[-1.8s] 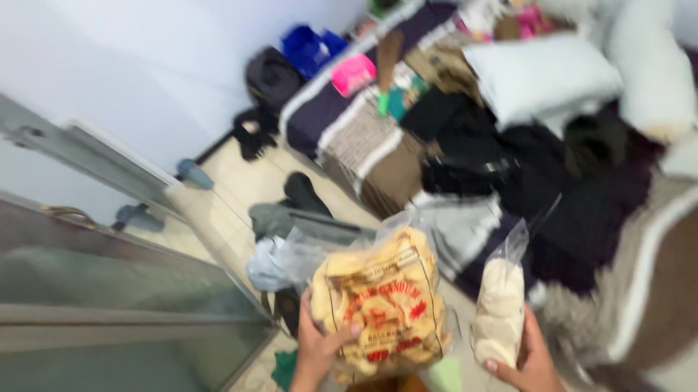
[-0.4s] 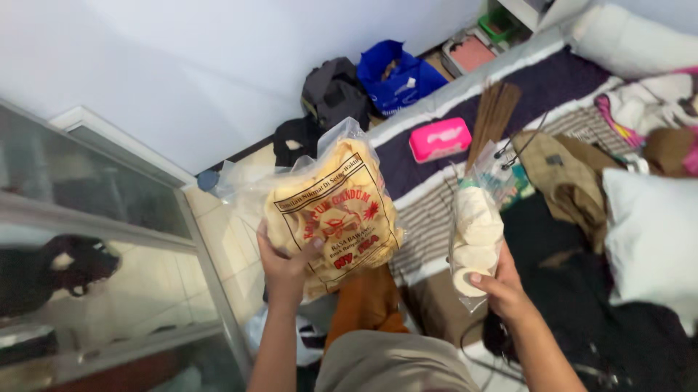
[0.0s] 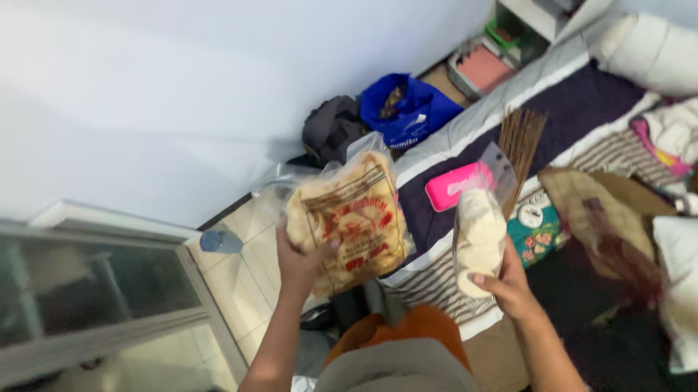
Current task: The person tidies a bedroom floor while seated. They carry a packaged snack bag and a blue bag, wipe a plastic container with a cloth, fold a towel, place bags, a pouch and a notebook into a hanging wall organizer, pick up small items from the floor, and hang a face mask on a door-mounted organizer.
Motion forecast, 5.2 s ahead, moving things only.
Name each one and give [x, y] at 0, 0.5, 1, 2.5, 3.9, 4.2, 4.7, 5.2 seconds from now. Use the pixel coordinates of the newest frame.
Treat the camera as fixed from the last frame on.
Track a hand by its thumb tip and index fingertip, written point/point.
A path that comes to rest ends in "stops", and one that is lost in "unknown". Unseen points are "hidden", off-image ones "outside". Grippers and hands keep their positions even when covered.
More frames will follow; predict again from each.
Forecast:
large clear bag of yellow crackers with red print: [347, 221] [389, 180] [398, 188] [457, 269] [457, 269] [457, 269] [464, 270] [478, 286]
clear packet of white round snacks: [480, 237] [484, 201] [465, 201] [471, 200] stops
bright blue tote bag: [404, 111] [404, 111] [404, 111] [404, 111] [431, 102] [440, 97] [445, 118] [445, 118]
left hand: [335, 242]/[298, 212] [379, 182]/[357, 148] [392, 178]/[389, 154] [416, 153]/[423, 149] [432, 68]/[430, 64] [440, 71]/[445, 66] [437, 272]/[451, 245] [450, 261]/[477, 228]
right hand: [476, 279]/[483, 226] [473, 235]/[490, 194] [442, 217]/[472, 203] [450, 197]/[485, 213] [435, 145]/[469, 127] [433, 177]/[454, 174] [477, 262]/[507, 287] [453, 288]/[485, 318]

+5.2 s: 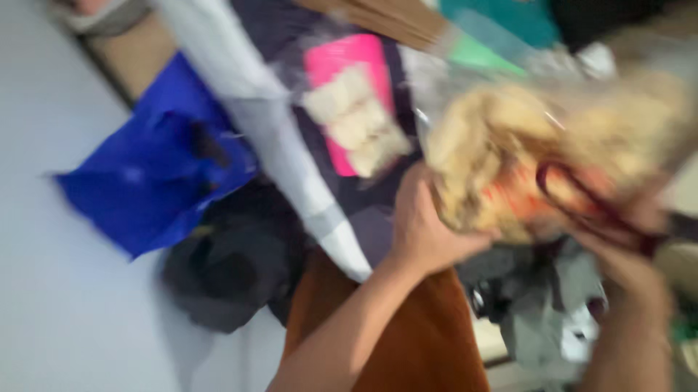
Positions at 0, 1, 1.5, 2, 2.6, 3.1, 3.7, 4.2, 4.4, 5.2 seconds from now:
large clear bag of yellow crackers with red print: [551, 158] [235, 141] [202, 117] [139, 144] [130, 125] [141, 137] stops
clear packet of white round snacks: [356, 120] [356, 120] [356, 120] [356, 120] [356, 120] [356, 120] [356, 120] [356, 120] [356, 120] [205, 110]
bright blue tote bag: [158, 163] [136, 140] [113, 156] [86, 175] [106, 134] outside [54, 152] [82, 147] [63, 146] [15, 153]
left hand: [497, 224]/[439, 146] [134, 184]/[133, 186] unknown
right hand: [541, 211]/[616, 157] [255, 200]/[233, 137] [228, 214]/[204, 162] [138, 151]/[111, 97] [111, 119]/[114, 67] [21, 94]/outside [97, 92]/[67, 66] [125, 97]/[102, 64] [213, 95]/[202, 48] [153, 161]/[154, 83]

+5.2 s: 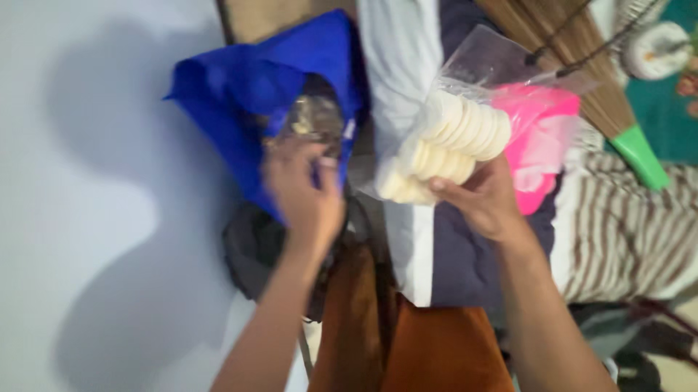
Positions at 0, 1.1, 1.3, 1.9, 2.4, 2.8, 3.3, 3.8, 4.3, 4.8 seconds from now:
bright blue tote bag: [273, 109] [277, 127] [273, 133] [272, 112] [272, 112] hidden hidden hidden hidden hidden
left hand: [337, 155]/[324, 137] [223, 185]/[193, 138] [238, 178]/[211, 138] [579, 376]/[581, 296] outside outside outside outside outside outside
right hand: [417, 174]/[440, 113] [199, 138]/[206, 94] [240, 170]/[244, 143] [602, 344]/[660, 307] outside outside outside outside outside outside

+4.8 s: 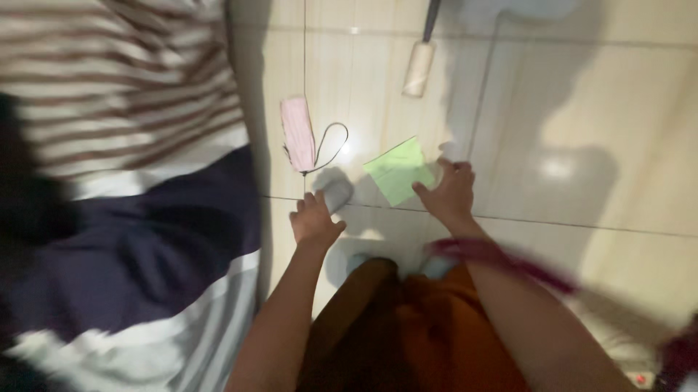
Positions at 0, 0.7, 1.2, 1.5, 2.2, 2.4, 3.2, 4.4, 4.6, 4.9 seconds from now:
translucent grey glasses case: [335, 195] [372, 183] [408, 137] [427, 79] [413, 123] [393, 220] [429, 217] [429, 278] [433, 258] [434, 230]
light green cleaning cloth: [399, 171] [424, 160] [431, 181] [448, 168] [560, 82] [435, 209] [478, 242] [505, 326] [492, 259] [456, 285]
left hand: [349, 224]/[319, 181] [354, 223]/[358, 162] [354, 186]/[388, 170] [378, 118]/[366, 74] [387, 146]/[401, 109] [368, 177]/[411, 144] [405, 189]/[382, 143] [444, 277]/[429, 247] [442, 257]/[423, 216] [401, 201]/[388, 124]
right hand: [407, 181]/[440, 148] [406, 131]/[381, 127] [444, 145]/[443, 106] [483, 109]/[478, 68] [569, 80]/[593, 2] [487, 168]/[509, 83] [501, 206]/[501, 170] [543, 294]/[523, 234] [526, 227]/[515, 195] [471, 281]/[449, 261]

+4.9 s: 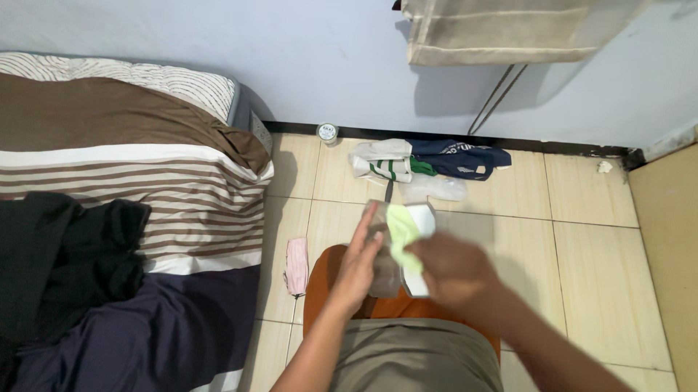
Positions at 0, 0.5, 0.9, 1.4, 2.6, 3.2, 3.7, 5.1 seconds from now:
translucent grey glasses case: [399, 250] [392, 251] [385, 256] [376, 244] [331, 240] [315, 197] stops
light green cleaning cloth: [404, 237] [406, 252] [401, 251] [381, 244] [332, 240] [316, 196] stops
lint roller with dark handle: [388, 194] [388, 194] [388, 194] [388, 194] [388, 194] [388, 194] [367, 204] [425, 174]
left hand: [381, 236]/[374, 204] [380, 249]/[360, 209] [358, 246]/[341, 216] [365, 242]/[350, 216] [330, 241]/[311, 220] [317, 192]/[295, 170] [366, 222]/[354, 200] [424, 196]/[414, 171]
right hand: [417, 262]/[404, 244] [403, 242]/[412, 215] [397, 260]/[415, 223] [399, 241]/[396, 225] [343, 236]/[346, 223] [385, 207]/[375, 197] [389, 216]/[389, 213] [446, 228]/[444, 209]

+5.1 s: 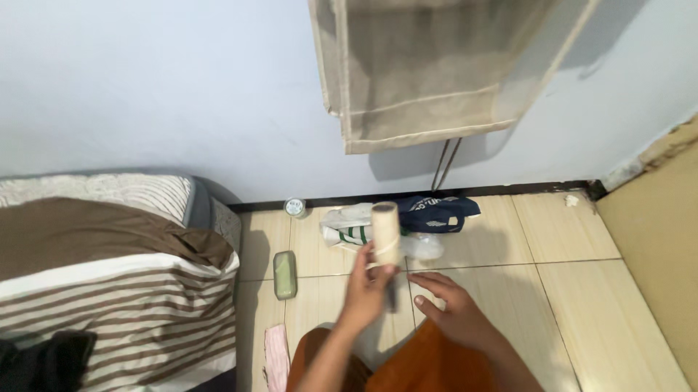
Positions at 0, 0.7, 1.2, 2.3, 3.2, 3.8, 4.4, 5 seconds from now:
lint roller with dark handle: [386, 248] [340, 282] [334, 279] [334, 279] [334, 279] hidden hidden hidden
navy tote bag with white lettering: [436, 213] [447, 232] [457, 230] [346, 381] [353, 373] [349, 304] [366, 279] [305, 306]
left hand: [391, 269]/[378, 242] [333, 299]/[330, 279] [416, 252]/[389, 218] [279, 369]/[281, 349] [273, 388]/[282, 355] [283, 319]/[276, 307] [306, 290]/[299, 269] [257, 321]/[251, 304]
right hand: [422, 299]/[416, 277] [404, 228]/[411, 208] [454, 220]/[452, 213] [408, 352]/[402, 332] [386, 328]/[396, 321] [412, 280]/[414, 262] [418, 209]/[429, 178] [328, 300]/[355, 249]

